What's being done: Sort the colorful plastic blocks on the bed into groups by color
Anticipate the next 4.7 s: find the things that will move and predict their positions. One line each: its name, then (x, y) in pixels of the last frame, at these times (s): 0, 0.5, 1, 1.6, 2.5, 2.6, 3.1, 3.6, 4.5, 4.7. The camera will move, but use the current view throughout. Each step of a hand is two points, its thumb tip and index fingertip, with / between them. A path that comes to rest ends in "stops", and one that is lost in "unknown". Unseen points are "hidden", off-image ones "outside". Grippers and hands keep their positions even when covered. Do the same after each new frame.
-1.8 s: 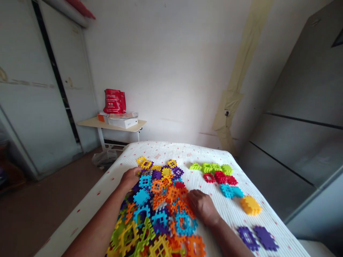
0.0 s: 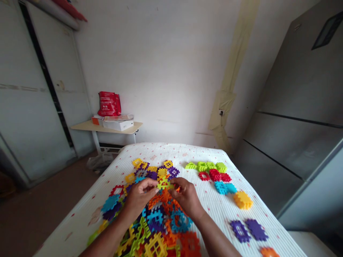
lime green triangular block: (163, 184) (177, 178) (191, 163) (190, 164) stops
right hand: (170, 189)/(170, 184) (179, 181)/(175, 171) (194, 164)/(192, 161) (194, 165)/(192, 162) (181, 181)/(177, 175) (180, 181)/(177, 176) (180, 182)/(176, 177) (180, 182)/(177, 177) (159, 195)/(154, 191) (151, 201)/(144, 192)

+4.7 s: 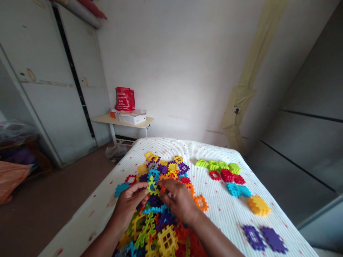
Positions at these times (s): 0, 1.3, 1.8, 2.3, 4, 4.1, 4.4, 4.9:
lime green triangular block with hole: (152, 186) (200, 157) (203, 159) (203, 159) (199, 162) stops
left hand: (148, 189)/(148, 186) (123, 185)/(123, 184) unknown
right hand: (163, 193)/(156, 184) (204, 161)/(199, 156) (207, 161)/(203, 158) (207, 161)/(203, 158) (201, 163)/(196, 163) (200, 163)/(196, 163) (200, 163)/(194, 159) (185, 176)/(180, 167)

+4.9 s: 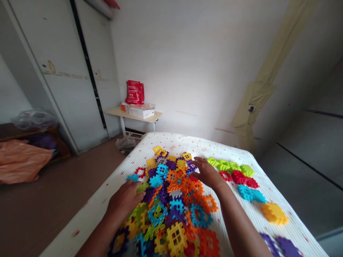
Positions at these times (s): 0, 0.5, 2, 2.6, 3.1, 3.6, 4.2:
lime green open-frame block: (143, 188) (146, 187) (159, 188) (154, 184) (157, 184) (181, 166) (211, 158)
left hand: (142, 192)/(142, 186) (142, 192)/(147, 183) (156, 193)/(155, 192) (151, 187)/(147, 192) (151, 187)/(151, 191) (154, 188)/(154, 186) (156, 187)/(154, 186)
right hand: (194, 173)/(190, 163) (191, 177)/(186, 168) (161, 187)/(156, 186) (158, 189)/(159, 180) (161, 188)/(160, 175) (183, 172)/(182, 162) (215, 161)/(211, 155)

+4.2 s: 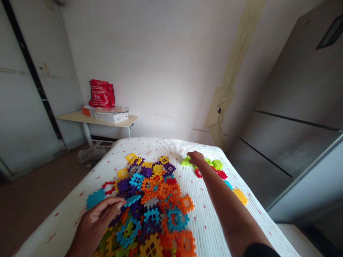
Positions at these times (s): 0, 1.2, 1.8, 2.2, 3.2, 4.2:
lime green solid square block: hidden hidden hidden (134, 211) (137, 194) (130, 200)
left hand: (124, 203)/(123, 202) (113, 216)/(120, 216) (118, 211)/(125, 199) (115, 211)/(117, 214) (122, 211)/(124, 207) (120, 204)/(122, 209)
right hand: (191, 161)/(187, 156) (136, 214)/(124, 218) (137, 214)/(130, 220) (141, 206)/(140, 209) (137, 209)/(139, 208) (143, 199)/(138, 201)

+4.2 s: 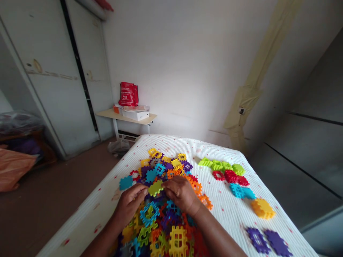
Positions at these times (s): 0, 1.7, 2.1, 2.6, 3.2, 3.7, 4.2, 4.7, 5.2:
lime green solid square block: (155, 188) (246, 163) (242, 165) (241, 166) (239, 168) stops
yellow square frame block: hidden hidden hidden hidden (137, 203) (137, 203) (145, 193) stops
right hand: (165, 189)/(161, 190) (242, 167)/(245, 163) (240, 168)/(242, 164) (239, 170)/(241, 166) (237, 162)/(240, 159) (198, 176)/(196, 170) (182, 191)/(176, 183) (180, 194)/(173, 186) (181, 194)/(174, 186)

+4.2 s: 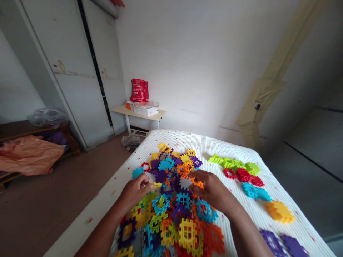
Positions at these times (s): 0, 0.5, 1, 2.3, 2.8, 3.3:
lime green solid square block: hidden hidden hidden (165, 191) (167, 182) (165, 183)
left hand: (150, 185)/(147, 187) (149, 198)/(152, 194) (147, 196)/(150, 197) (160, 186)/(159, 182) (158, 182)/(156, 179) (158, 182)/(156, 185)
right hand: (192, 186)/(186, 178) (189, 189)/(183, 180) (190, 189)/(184, 181) (170, 194)/(169, 187) (173, 189)/(171, 193) (169, 193)/(169, 182)

